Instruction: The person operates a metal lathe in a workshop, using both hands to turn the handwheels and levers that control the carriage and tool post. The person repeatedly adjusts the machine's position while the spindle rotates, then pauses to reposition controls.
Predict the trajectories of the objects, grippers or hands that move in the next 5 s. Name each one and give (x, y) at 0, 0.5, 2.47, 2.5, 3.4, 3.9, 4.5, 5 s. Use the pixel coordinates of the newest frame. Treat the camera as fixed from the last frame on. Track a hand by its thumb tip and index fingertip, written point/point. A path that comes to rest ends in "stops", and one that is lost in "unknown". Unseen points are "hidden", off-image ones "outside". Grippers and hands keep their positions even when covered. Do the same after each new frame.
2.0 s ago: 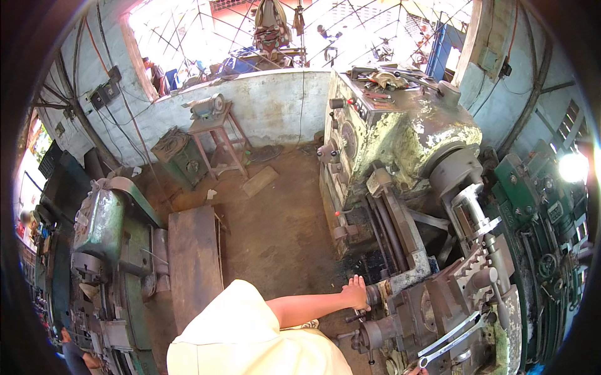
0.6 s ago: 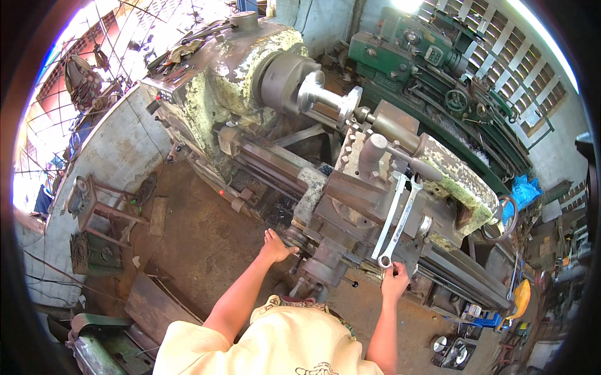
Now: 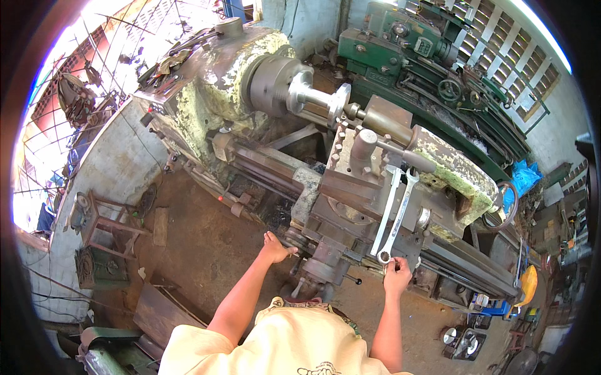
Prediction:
lever with orange knob: (396, 266) (397, 267) (396, 266) (396, 266) (393, 264) (387, 285) (397, 267) (395, 252)
right hand: (393, 260)/(395, 260) (393, 260)/(395, 260) (392, 260)/(393, 260) (392, 260)/(393, 260) (391, 258)/(392, 258) (363, 301)/(370, 295) (393, 264)/(396, 262) (391, 252)/(393, 252)

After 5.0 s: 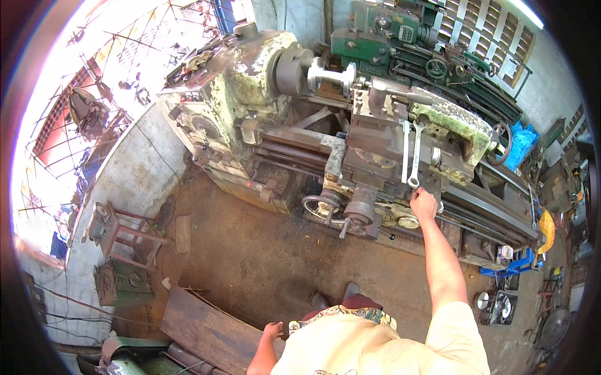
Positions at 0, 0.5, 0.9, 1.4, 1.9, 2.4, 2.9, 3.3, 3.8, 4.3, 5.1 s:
lever with orange knob: (420, 195) (419, 196) (421, 196) (420, 197) (421, 196) (421, 195) (421, 195) (421, 195) (416, 201) (411, 202) (409, 203)
left hand: (282, 322)/(281, 324) (292, 315)/(290, 317) (293, 315)/(286, 315) (297, 314)/(291, 315) (298, 312)/(294, 314) (297, 311)/(293, 313) (297, 313)/(292, 314) (300, 320)/(296, 322) (306, 316)/(305, 320) (317, 300)/(312, 302) (319, 304)/(316, 307)

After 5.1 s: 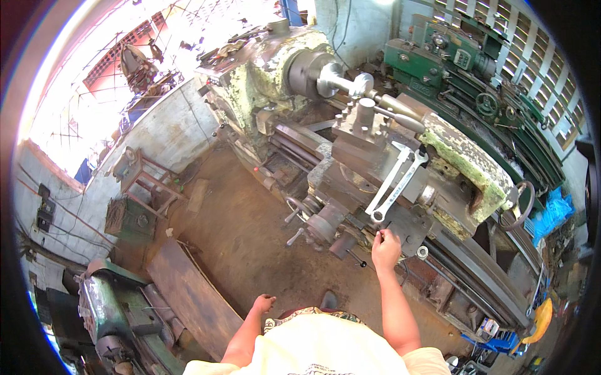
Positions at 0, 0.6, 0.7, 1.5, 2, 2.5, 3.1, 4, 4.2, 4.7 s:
lever with orange knob: (382, 237) (384, 239) (386, 238) (403, 236) (405, 236) stops
left hand: (275, 298)/(273, 299) (261, 308)/(257, 308) (259, 305)/(255, 305) (242, 295)/(241, 296) (241, 292)/(241, 295) (244, 283)/(243, 283) (245, 292)/(244, 292) stops
right hand: (380, 233)/(382, 234) (381, 234)/(383, 233) (383, 234)/(385, 233) (402, 233)/(411, 234) (403, 232)/(410, 233) stops

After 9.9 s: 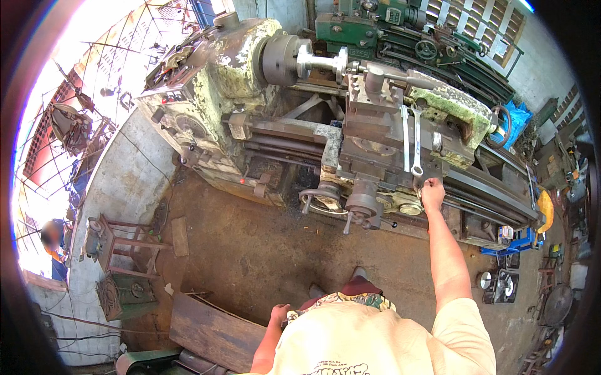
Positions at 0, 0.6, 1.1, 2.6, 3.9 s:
lever with orange knob: (431, 186) (431, 186) (429, 190) (429, 205) (414, 230)
left hand: (289, 304)/(287, 306) (289, 307)/(287, 307) (291, 302)/(290, 305) (325, 207)/(301, 198) (321, 199)/(297, 199)
right hand: (427, 181)/(428, 181) (428, 181)/(428, 181) (426, 185)/(427, 184) (428, 197)/(428, 195) (395, 227)/(390, 228)

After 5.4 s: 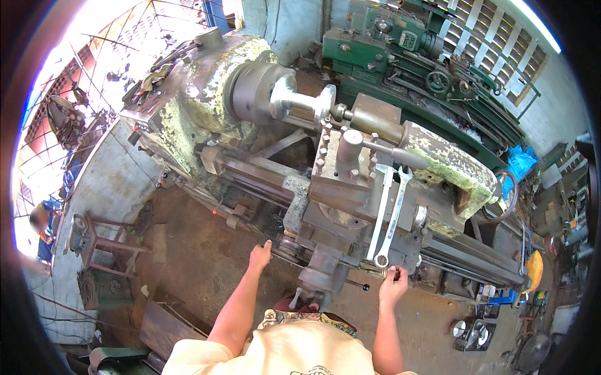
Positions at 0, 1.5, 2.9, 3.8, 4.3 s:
lever with orange knob: (395, 275) (398, 278) (390, 290) stops
left hand: (269, 241)/(266, 251) (273, 243)/(274, 251) (316, 286)/(314, 278) (288, 250)/(261, 251) (286, 249)/(265, 250)
right hand: (392, 269)/(394, 270) (397, 271)/(397, 272) (313, 281)/(342, 272) (334, 284)/(322, 278) (338, 285)/(327, 280)

